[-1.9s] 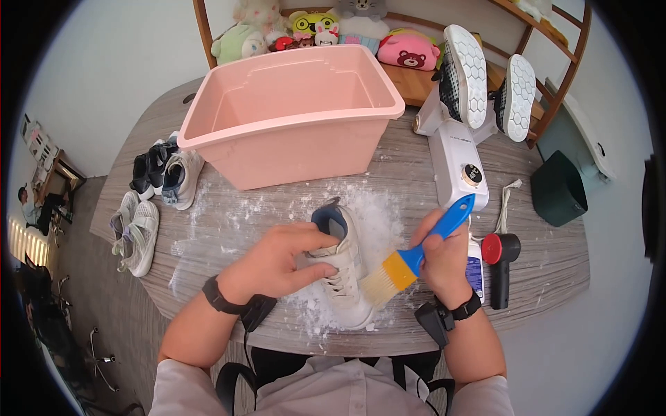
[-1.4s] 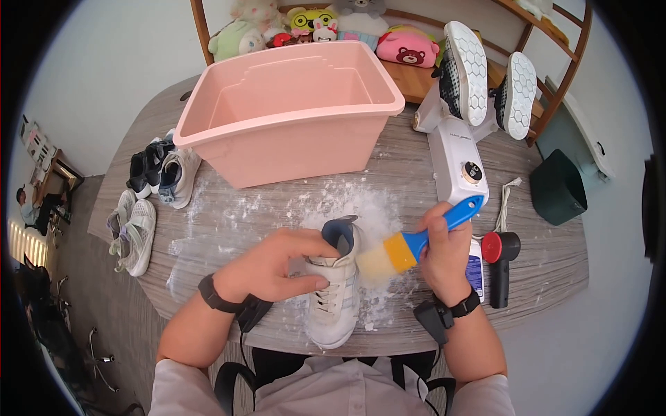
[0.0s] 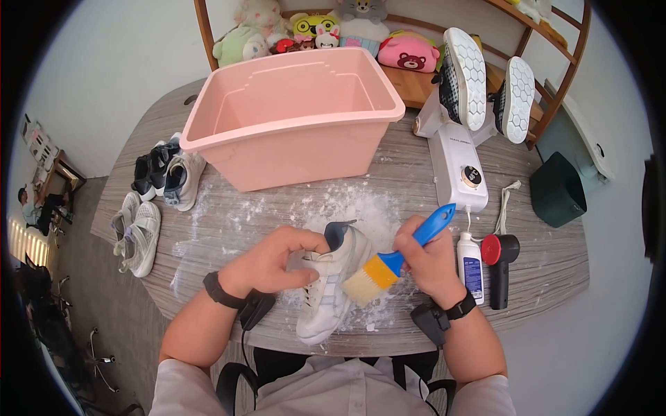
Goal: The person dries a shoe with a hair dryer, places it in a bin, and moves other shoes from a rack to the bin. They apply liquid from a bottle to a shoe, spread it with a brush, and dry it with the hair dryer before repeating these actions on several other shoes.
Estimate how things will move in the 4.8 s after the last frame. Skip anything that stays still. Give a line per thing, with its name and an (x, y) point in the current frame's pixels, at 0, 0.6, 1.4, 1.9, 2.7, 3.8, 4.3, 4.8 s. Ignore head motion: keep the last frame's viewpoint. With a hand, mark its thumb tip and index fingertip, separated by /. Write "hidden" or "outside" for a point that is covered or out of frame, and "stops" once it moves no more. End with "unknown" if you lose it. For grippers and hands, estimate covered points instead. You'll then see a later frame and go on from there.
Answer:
white sneaker with navy lining: (332, 281) (332, 281) (332, 283) (351, 240) (344, 236) (345, 240) (365, 231) (362, 229)
blue-handled brush: (393, 261) (410, 237) (408, 234) (429, 246) (441, 237) (412, 257) (423, 250) (406, 242)
left hand: (312, 280)/(323, 266) (314, 277)/(325, 264) (324, 277)/(332, 261) (332, 280)/(341, 272) (336, 283)/(346, 274) (351, 304)/(351, 284) (349, 290)/(347, 270) (347, 290)/(348, 271)
right hand: (399, 227)/(402, 240) (408, 215)/(415, 226) (409, 209)/(412, 226) (447, 205)/(435, 229) (457, 203)/(449, 227) (403, 231)/(405, 251) (427, 217)/(422, 235) (411, 222)/(405, 229)

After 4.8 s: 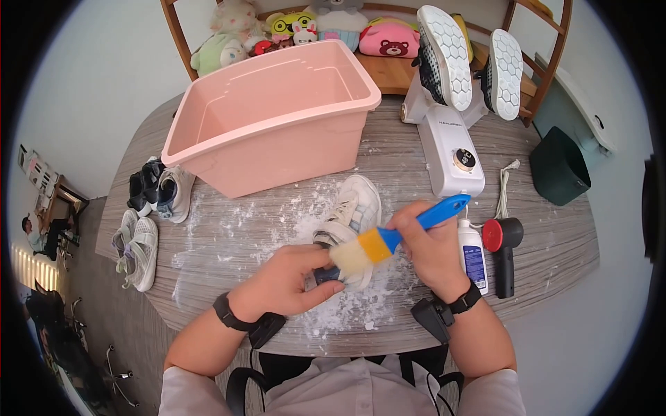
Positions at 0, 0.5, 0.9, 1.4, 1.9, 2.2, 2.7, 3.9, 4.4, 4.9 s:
white sneaker with navy lining: (349, 226) (344, 230) (343, 230) (344, 230) (341, 230) (343, 231) (343, 232) (342, 233) stops
blue-handled brush: (393, 236) (403, 235) (408, 228) (388, 254) (392, 242) (389, 249) (414, 226) (418, 222) (404, 243) (400, 235)
left hand: (338, 290)/(337, 270) (325, 284)/(325, 266) (330, 287)/(323, 271) (328, 283)/(322, 270) (327, 277)/(321, 270) (327, 276)/(321, 272) (327, 277)/(319, 272) (330, 279)/(321, 272) (326, 282)/(321, 270) (325, 283)/(317, 273)
right hand: (396, 215)/(392, 223) (397, 208)/(394, 226) (413, 192)/(407, 216) (378, 228)/(384, 243) (390, 211)/(390, 235) (385, 216)/(388, 242) (413, 195)/(411, 220) (424, 185)/(420, 214) (407, 201)/(407, 229) (409, 197)/(405, 223)

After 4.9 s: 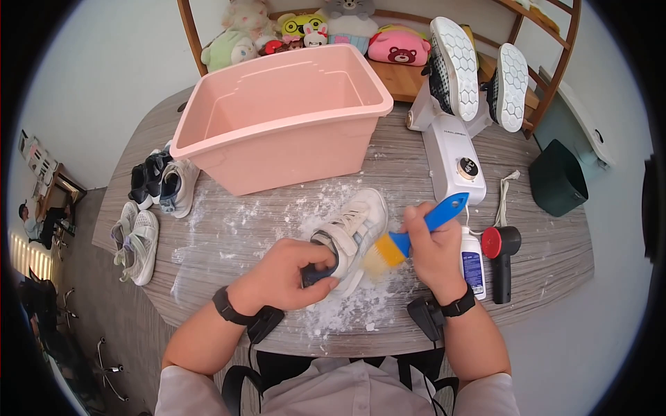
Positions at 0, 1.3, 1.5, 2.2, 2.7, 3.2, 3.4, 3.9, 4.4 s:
white sneaker with navy lining: (348, 238) (350, 250) (348, 252) (343, 247) (344, 243) (344, 245) (344, 246) (354, 253) (346, 262)
blue-handled brush: (406, 238) (427, 227) (423, 229) (421, 233) (441, 222) (435, 227) (444, 223) (434, 229) (436, 233)
left hand: (331, 283)/(323, 273) (318, 288)/(324, 280) (322, 288)/(323, 279) (319, 278)/(326, 274) (324, 275)/(333, 265) (324, 270)/(337, 245) (328, 270)/(344, 232) (325, 271)/(348, 234) (329, 273)/(341, 224)
right hand: (417, 202)/(411, 227) (432, 194)/(425, 219) (424, 195)/(422, 220) (421, 201)/(420, 226) (445, 196)/(439, 219) (443, 192)/(437, 218) (452, 189)/(444, 217) (442, 189)/(437, 220) (446, 189)/(436, 221)

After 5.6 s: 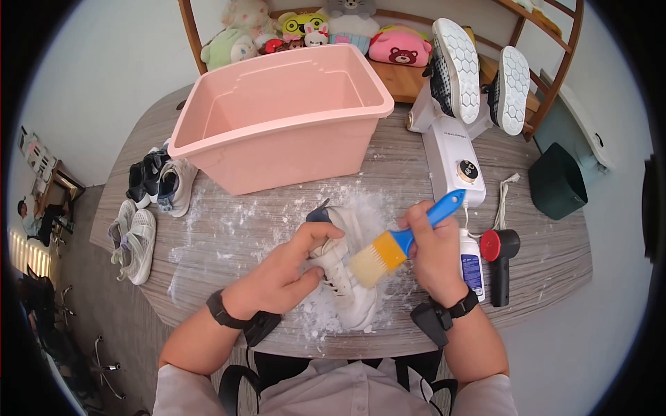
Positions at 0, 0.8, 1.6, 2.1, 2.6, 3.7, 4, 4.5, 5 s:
white sneaker with navy lining: (341, 265) (335, 275) (334, 274) (331, 269) (328, 269) (324, 267) (324, 267) (335, 271) (338, 273)
blue-handled brush: (404, 240) (399, 244) (404, 214) (430, 264) (428, 274) (428, 274) (428, 274) hidden hidden
white bottle with blue label: (479, 268) (479, 268) (479, 268) (479, 268) (465, 272) (418, 234) (385, 226) (406, 222) (409, 228)
left hand: (314, 274)/(339, 236) (304, 282)/(336, 228) (328, 272)/(337, 228) (325, 263)/(327, 236) (328, 268)/(331, 251) (319, 265)/(324, 238) (318, 267)/(324, 238) (321, 288)/(330, 256) (329, 290)/(340, 259)
right hand: (407, 204)/(399, 226) (407, 205)/(400, 229) (410, 202)/(402, 210) (441, 279)/(423, 259) (462, 306)/(467, 272) (427, 228)/(431, 207) (394, 224)/(400, 203) (407, 230)/(410, 206) (398, 238)/(403, 213)

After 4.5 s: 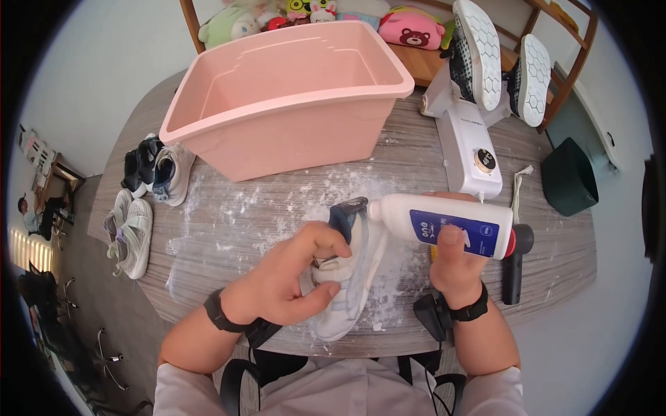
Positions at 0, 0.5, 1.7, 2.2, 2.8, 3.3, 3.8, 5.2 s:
white bottle with blue label: (441, 224) (441, 230) (419, 270) (428, 240) (432, 223) (433, 230) (424, 242) (419, 240)
left hand: (331, 287)/(342, 253) (340, 289)/(353, 256) (339, 278)/(336, 195) (336, 277)/(337, 195) (331, 279)/(337, 198) (329, 277)/(333, 196) (329, 271)/(332, 188) (325, 267)/(339, 196)
right hand: (431, 226)/(432, 198) (419, 234)/(425, 206) (386, 276)/(391, 245) (401, 244)/(407, 220) (407, 228)/(413, 209) (407, 239)/(414, 220) (402, 245)/(405, 225) (394, 245)/(398, 231)

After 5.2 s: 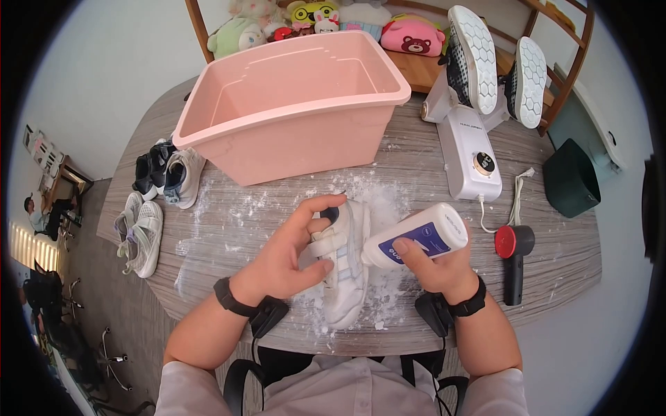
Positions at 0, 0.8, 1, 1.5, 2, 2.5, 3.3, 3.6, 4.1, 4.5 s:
white sneaker with navy lining: (341, 263) (340, 265) (341, 264) (343, 261) (348, 263) (336, 243) (340, 239) (334, 238) (339, 232) (338, 233)
white bottle with blue label: (416, 238) (402, 262) (410, 266) (423, 258) (433, 245) (426, 217) (415, 224) (423, 224) (423, 227) (430, 212)
left hand: (328, 265)/(341, 198) (329, 265)/(342, 197) (333, 269)/(345, 201) (340, 271)/(352, 215) (348, 268)/(353, 244) (327, 239)/(332, 211) (312, 268)/(331, 219) (315, 268)/(320, 235) (318, 265)/(321, 232) (315, 260)/(323, 235)
right hand: (392, 243)/(396, 230) (379, 271)/(380, 247) (378, 280)/(380, 258) (391, 274)/(394, 258) (406, 253)/(413, 243) (397, 221)/(408, 219) (386, 230)/(396, 222) (394, 229)/(404, 219) (392, 233)/(403, 225) (406, 212)/(415, 209)

